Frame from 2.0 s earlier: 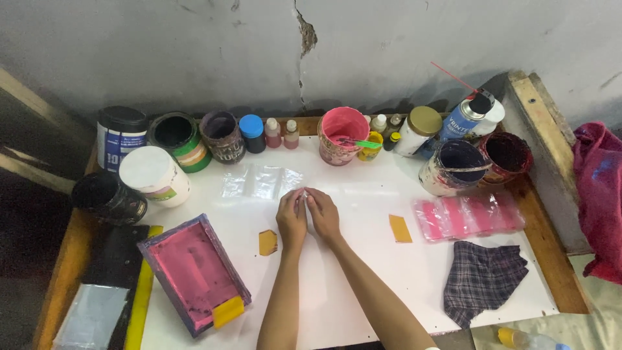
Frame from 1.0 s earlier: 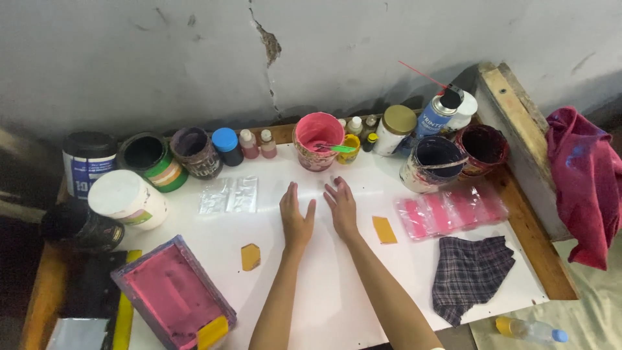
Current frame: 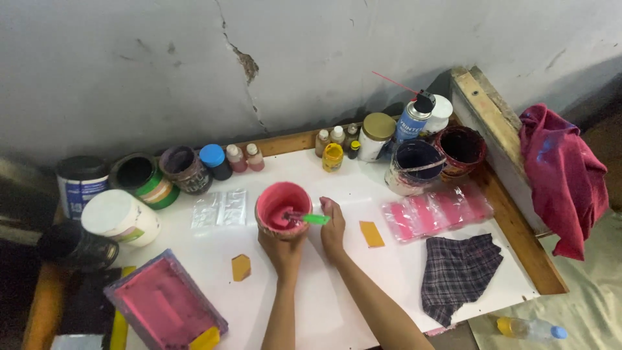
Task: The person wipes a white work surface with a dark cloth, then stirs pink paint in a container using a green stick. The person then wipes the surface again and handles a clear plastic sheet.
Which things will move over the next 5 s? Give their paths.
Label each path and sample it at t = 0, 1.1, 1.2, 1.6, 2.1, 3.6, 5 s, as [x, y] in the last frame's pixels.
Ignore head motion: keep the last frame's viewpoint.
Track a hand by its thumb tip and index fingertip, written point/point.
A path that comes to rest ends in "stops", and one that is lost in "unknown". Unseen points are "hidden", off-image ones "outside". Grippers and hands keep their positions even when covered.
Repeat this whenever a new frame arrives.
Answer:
pink paint bucket: [284, 210] [298, 235] [298, 236] [306, 248] [308, 248] [315, 251] [306, 251]
green-handled stirring stick: [307, 218] [322, 254] [323, 255] [329, 269] [337, 275] [327, 290] [337, 286]
left hand: [315, 220]/[274, 206] [321, 251]/[278, 225] [322, 251]/[276, 227] [329, 264]/[290, 229] [332, 264]/[292, 228] [332, 273]/[292, 243] [330, 261]/[285, 241]
right hand: [330, 201]/[321, 199] [321, 259]/[340, 231] [320, 267]/[347, 235] [329, 283]/[334, 264] [339, 285]/[334, 269] [325, 305]/[325, 291] [337, 292]/[333, 283]

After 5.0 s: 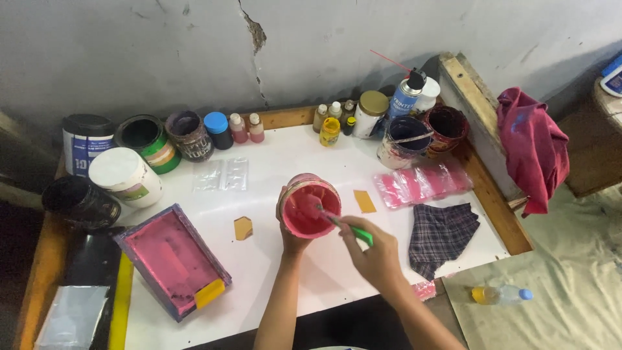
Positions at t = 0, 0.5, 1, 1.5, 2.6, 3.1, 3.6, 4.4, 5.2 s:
green-handled stirring stick: [342, 225] [325, 240] [326, 238] [331, 246] [345, 237] [339, 223] [356, 219] [331, 235] [335, 240]
left hand: [330, 217]/[291, 193] [325, 217]/[285, 198] [328, 219]/[277, 203] [318, 214]/[280, 203] [318, 217]/[287, 202] [318, 207]/[294, 197] [332, 213]/[303, 194] [333, 221]/[296, 191] [339, 224]/[305, 192]
right hand: [342, 229]/[339, 220] [325, 247]/[323, 241] [328, 238]/[327, 239] [334, 246]/[332, 248] [344, 244]/[340, 228] [341, 236]/[336, 226] [356, 230]/[349, 218] [328, 249]/[322, 231] [349, 253]/[335, 247]

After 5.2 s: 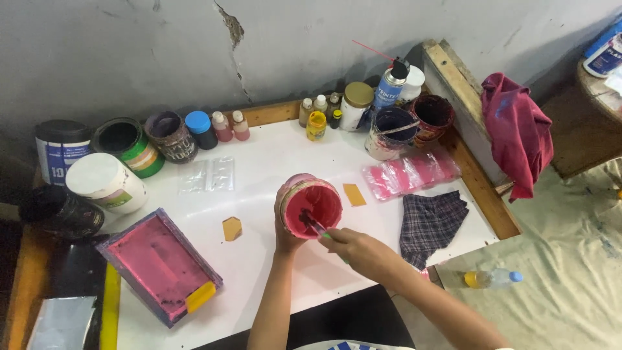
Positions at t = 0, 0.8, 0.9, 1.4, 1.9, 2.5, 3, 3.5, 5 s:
green-handled stirring stick: [325, 235] [337, 223] [335, 232] [336, 237] [343, 245] [355, 234] [350, 243] [324, 235] [308, 236]
left hand: [329, 219]/[293, 189] [317, 213]/[298, 197] [316, 215]/[297, 197] [318, 214]/[295, 201] [321, 215]/[289, 201] [314, 213]/[284, 201] [312, 211]/[283, 200] [322, 218]/[291, 198] [320, 218]/[277, 193]
right hand: [339, 248]/[325, 243] [341, 238]/[333, 228] [337, 244]/[330, 236] [337, 250]/[331, 232] [346, 258]/[338, 237] [360, 249]/[357, 229] [355, 259]/[352, 238] [324, 251]/[320, 232] [308, 248]/[301, 228]

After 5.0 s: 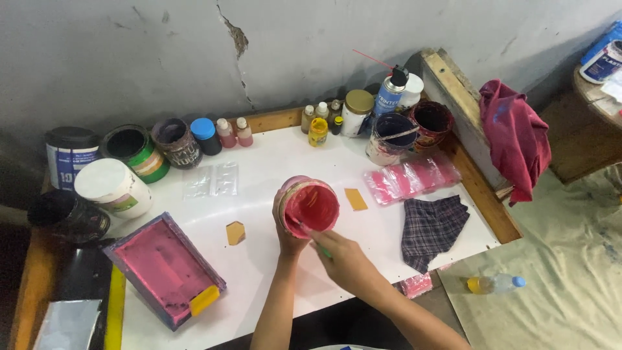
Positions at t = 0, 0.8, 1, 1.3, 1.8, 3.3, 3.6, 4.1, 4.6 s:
green-handled stirring stick: [311, 237] [324, 225] [327, 237] [327, 224] [330, 219] [316, 230] [308, 230] [317, 224] [314, 230]
left hand: [323, 220]/[281, 195] [330, 221]/[298, 193] [329, 223]/[298, 193] [330, 221]/[297, 193] [337, 211]/[299, 189] [327, 219]/[290, 191] [317, 214]/[294, 195] [322, 212]/[285, 195] [327, 210]/[287, 191]
right hand: [311, 248]/[304, 229] [333, 242]/[321, 230] [338, 253]/[322, 238] [343, 243]/[325, 228] [334, 235]/[326, 224] [318, 245]/[313, 224] [311, 247]/[303, 227] [320, 241]/[313, 231] [315, 241]/[310, 234]

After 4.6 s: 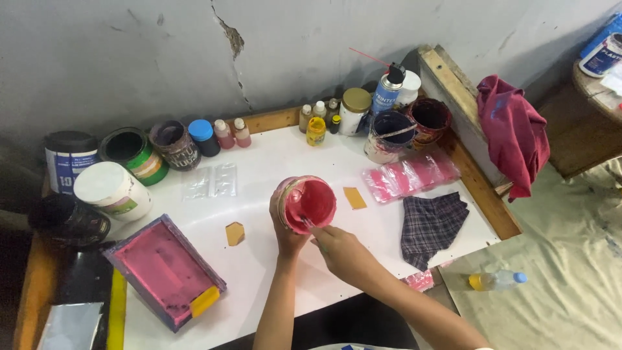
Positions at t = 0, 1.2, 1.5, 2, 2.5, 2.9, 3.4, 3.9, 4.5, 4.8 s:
pink paint bucket: [305, 204] [309, 202] [306, 203] [305, 202] [313, 204] [311, 204] [305, 202] [305, 201] [284, 169] [272, 139]
green-handled stirring stick: [314, 229] [324, 213] [325, 221] [321, 211] [324, 210] [319, 233] [325, 228] [323, 223] [310, 158] [297, 124]
left hand: [327, 209]/[286, 191] [327, 213]/[288, 196] [327, 213]/[281, 195] [326, 217]/[281, 192] [334, 211]/[293, 189] [330, 212]/[292, 192] [330, 207]/[282, 189] [331, 203]/[284, 184] [313, 178]/[263, 163] [298, 140]/[250, 130]
right hand: [314, 240]/[310, 234] [335, 232]/[324, 210] [328, 234]/[321, 214] [327, 231]/[320, 211] [324, 224]/[321, 214] [317, 241]/[311, 232] [325, 236]/[321, 231] [326, 227]/[320, 221] [375, 188]/[352, 195] [375, 198]/[367, 200]

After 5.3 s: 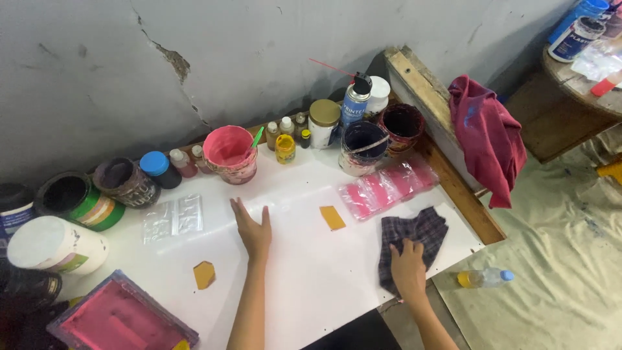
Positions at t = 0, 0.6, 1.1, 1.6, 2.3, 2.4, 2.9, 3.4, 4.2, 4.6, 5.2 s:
dark plaid cloth: [412, 243] [312, 263] [306, 257] [307, 257] [307, 261] [307, 261] [302, 258] [307, 261] [305, 273] [318, 269] [421, 232]
left hand: [264, 208]/[237, 198] [288, 248]/[283, 259] [283, 248]/[279, 244] [285, 247]/[283, 256] [285, 243]/[285, 245] [288, 243]/[286, 242] [293, 251]/[297, 243] [291, 248]/[295, 242] [288, 244]/[287, 261] [267, 243]/[270, 239] [271, 242]/[271, 240]
right hand: [394, 245]/[405, 240] [295, 276]/[305, 278] [294, 267]/[303, 271] [295, 267]/[299, 268] [332, 232]/[309, 239] [331, 232]/[309, 237] [298, 234]/[300, 248] [297, 237]/[301, 247] [297, 245]/[292, 248] [306, 283]/[315, 254] [395, 228]/[421, 222]

